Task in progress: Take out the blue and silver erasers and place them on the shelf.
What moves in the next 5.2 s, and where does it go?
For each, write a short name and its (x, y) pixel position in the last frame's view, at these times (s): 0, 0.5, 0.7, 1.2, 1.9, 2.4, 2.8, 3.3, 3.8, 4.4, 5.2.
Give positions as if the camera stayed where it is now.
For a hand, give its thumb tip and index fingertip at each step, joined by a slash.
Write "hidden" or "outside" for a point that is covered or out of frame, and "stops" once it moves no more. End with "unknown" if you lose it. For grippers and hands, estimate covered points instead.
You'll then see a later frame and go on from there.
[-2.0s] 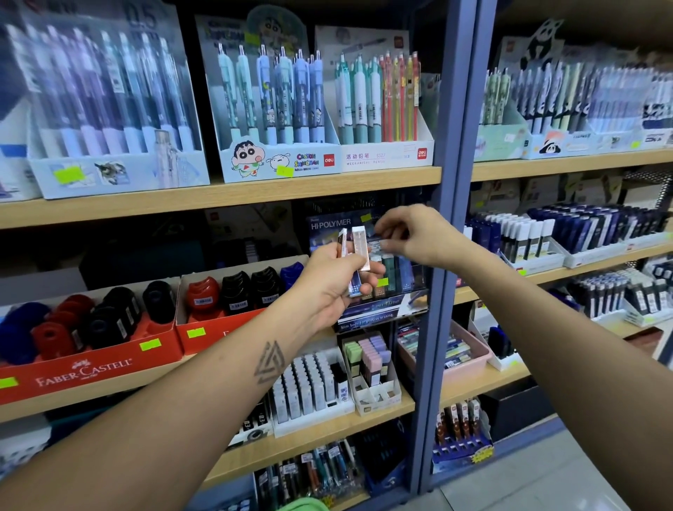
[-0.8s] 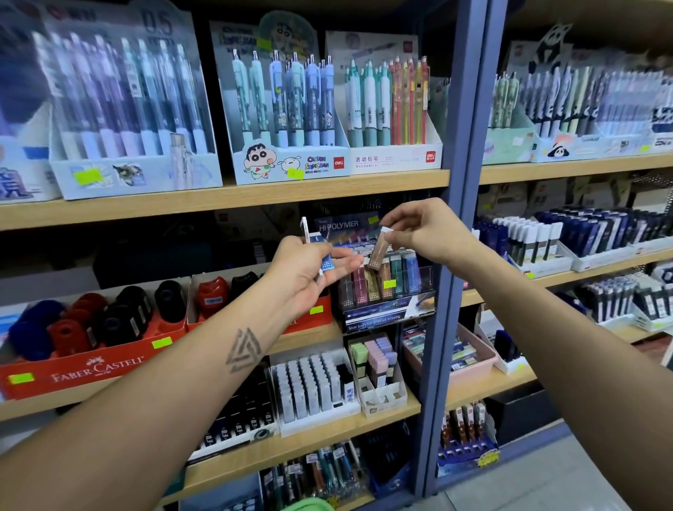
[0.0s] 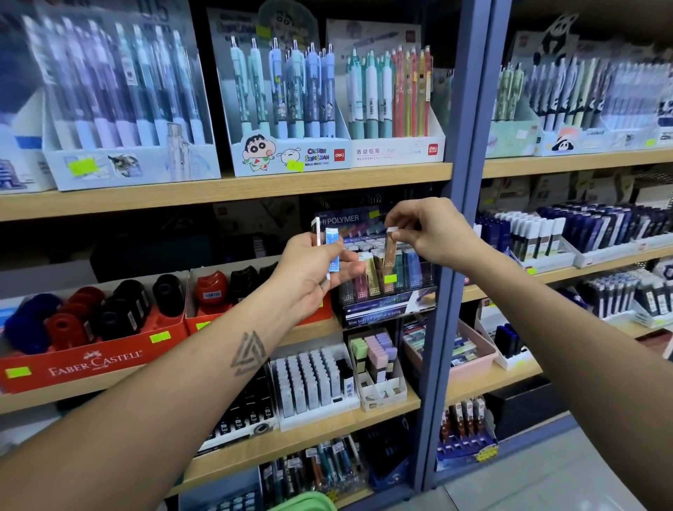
bronze rectangular case with white cap: (390, 250) (388, 250) (376, 233) (363, 233) (357, 237) (359, 242) hidden hidden hidden hidden hidden
blue rectangular case with white cap: (332, 249) (329, 241) (324, 236) (318, 237) (311, 241) (309, 240) (316, 241) (347, 228) (417, 241) (371, 233) hidden
bronze rectangular case with white cap: hidden hidden hidden hidden hidden hidden hidden hidden hidden (322, 233) (340, 240)
pink rectangular case with white cap: (318, 234) (313, 228) (309, 224) (304, 229) (296, 234) (294, 234) (299, 236) (321, 239) (353, 242) (320, 238) (329, 257)
left hand: (342, 247)/(343, 244) (337, 235)/(338, 233) (330, 228)/(331, 229) (322, 242)/(324, 242) (313, 246)/(316, 244) (311, 245)/(314, 244) (315, 249)/(321, 245) (340, 242)/(341, 247) (373, 238)/(372, 248) (332, 228)/(339, 231) (343, 245)/(352, 238)
right hand: (393, 234)/(386, 229) (387, 234)/(382, 229) (383, 220)/(379, 215) (370, 223)/(371, 220) (360, 226)/(358, 223) (370, 236)/(360, 235) (361, 230)/(349, 230) (361, 227)/(360, 221) (426, 230)/(422, 226) (382, 226)/(382, 222) (357, 217)/(351, 217)

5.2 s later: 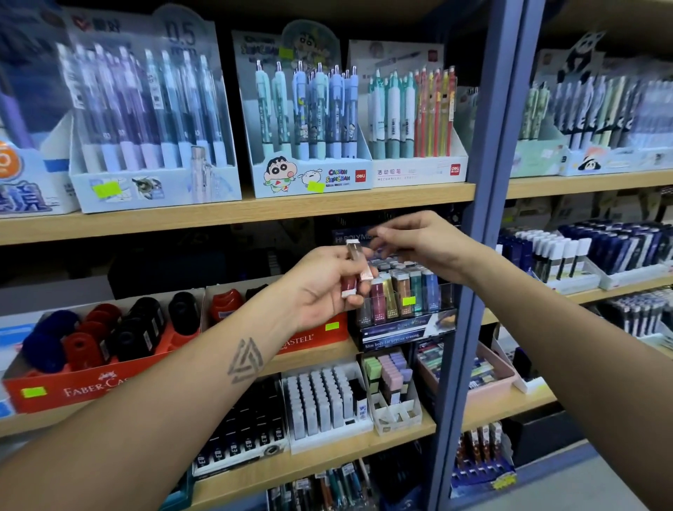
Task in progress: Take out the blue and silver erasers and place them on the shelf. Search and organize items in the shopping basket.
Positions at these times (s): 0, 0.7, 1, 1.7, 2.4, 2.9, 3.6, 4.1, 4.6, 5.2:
bronze rectangular case with white cap: (361, 261) (401, 257) (403, 258) (366, 250) (356, 259) (365, 265) hidden hidden hidden hidden
pink rectangular case with white cap: (349, 278) (341, 262) (342, 262) (322, 261) (325, 261) (332, 268) (353, 263) hidden hidden hidden
left hand: (364, 267)/(373, 259) (346, 259)/(339, 249) (346, 267)/(338, 250) (326, 267)/(323, 257) (316, 270)/(314, 262) (323, 263)/(335, 252) (328, 264)/(333, 249) (316, 271)/(333, 259) (269, 350)/(279, 345) outside
right hand: (379, 238)/(372, 237) (411, 248)/(410, 241) (412, 246)/(410, 240) (379, 243)/(377, 238) (360, 253)/(355, 250) (367, 264)/(362, 263) (357, 263)/(353, 253) (355, 257)/(350, 257) (293, 335)/(274, 339) outside

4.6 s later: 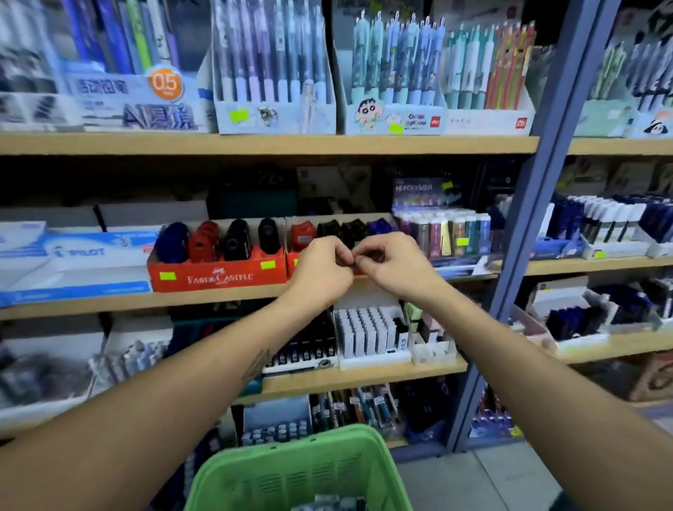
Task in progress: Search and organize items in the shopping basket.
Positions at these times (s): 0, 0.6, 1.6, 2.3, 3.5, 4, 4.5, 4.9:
left hand: (341, 271)/(353, 264) outside outside outside outside outside outside outside
right hand: (362, 261)/(346, 262) outside outside outside outside outside outside outside

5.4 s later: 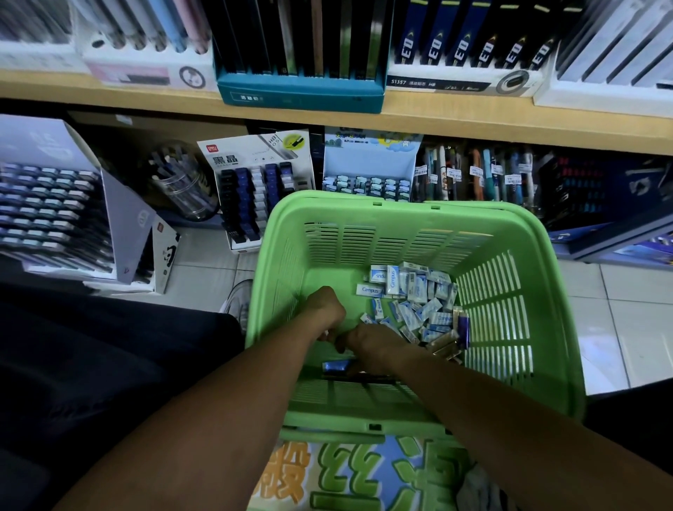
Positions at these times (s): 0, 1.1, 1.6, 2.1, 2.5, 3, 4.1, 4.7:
bunch of small metallic-colored cases: (326, 334) (329, 326) (349, 308) (352, 310) (344, 316) (342, 318) (372, 301) (377, 323)
left hand: (333, 312)/(332, 317) (331, 303)/(334, 307) (356, 260)/(365, 295) (372, 293)/(370, 298) (355, 300)/(354, 299) (354, 301)/(352, 299) (398, 273)/(388, 283) (393, 320)/(382, 299)
right hand: (351, 369)/(338, 346) (345, 376)/(351, 374) (366, 303)/(368, 312) (370, 317)/(367, 313) (389, 368)/(370, 363) (387, 378)/(383, 375) (384, 296)/(376, 294) (448, 355)/(441, 343)

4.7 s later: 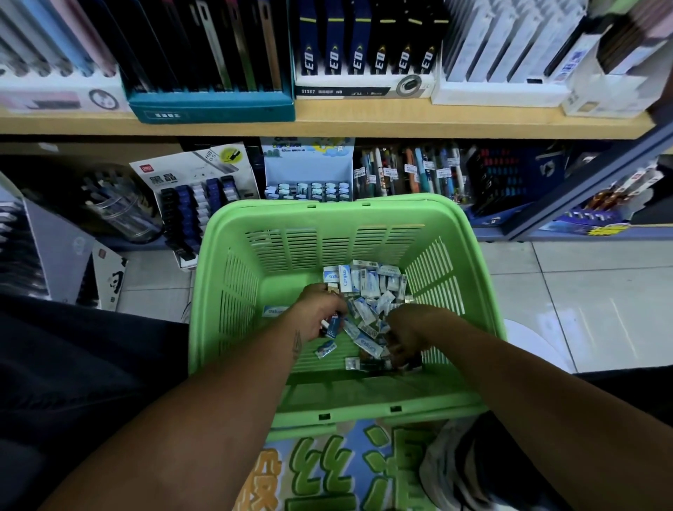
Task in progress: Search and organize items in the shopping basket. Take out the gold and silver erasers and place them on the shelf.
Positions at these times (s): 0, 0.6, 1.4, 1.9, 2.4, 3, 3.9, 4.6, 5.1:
bunch of small metallic-colored cases: (332, 321) (329, 331) (327, 332) (327, 305) (383, 231) outside hidden hidden hidden
left hand: (346, 316)/(335, 298) (346, 328)/(344, 313) (342, 330)/(337, 310) (344, 298)/(336, 289) (418, 218)/(395, 202) outside unknown
right hand: (400, 342)/(395, 332) (397, 338)/(386, 328) (398, 337)/(381, 330) (364, 305)/(371, 307) (408, 239)/(409, 214) outside unknown

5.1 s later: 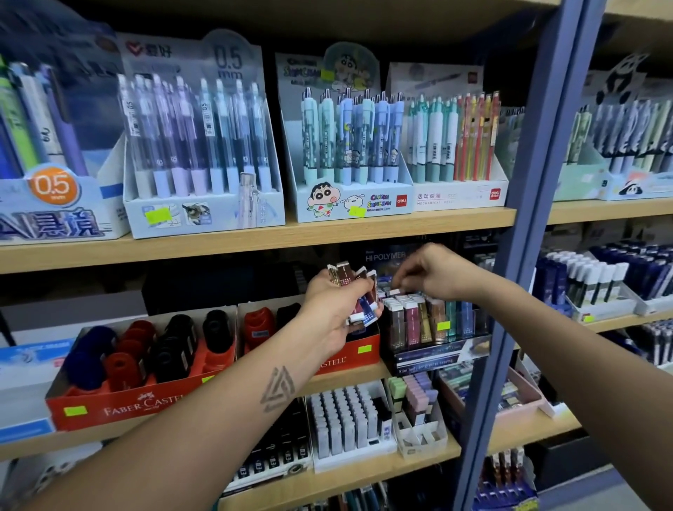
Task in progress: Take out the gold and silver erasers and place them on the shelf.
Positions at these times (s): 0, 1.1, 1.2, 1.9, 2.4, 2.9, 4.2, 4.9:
bunch of small metallic-colored cases: (357, 294) (363, 296) (364, 296) (363, 297) (366, 298) (359, 303) (367, 305) (356, 302)
bronze rectangular case with white cap: hidden (416, 273) (415, 271) (402, 285) hidden hidden hidden hidden
bronze rectangular case with white cap: hidden hidden hidden hidden (362, 279) (403, 287) (432, 293) (427, 271)
left hand: (372, 287)/(357, 279) (383, 291)/(368, 282) (383, 291)/(368, 282) (383, 292)/(368, 283) (389, 294)/(375, 282) (380, 295)/(366, 284) (389, 302)/(379, 290) (379, 300)/(367, 287)
right hand: (402, 282)/(394, 284) (430, 270)/(430, 259) (431, 267)/(431, 257) (407, 279)/(404, 274) (387, 271)/(385, 276) (410, 271)/(406, 268) (438, 284)/(435, 271) (444, 269)/(443, 258)

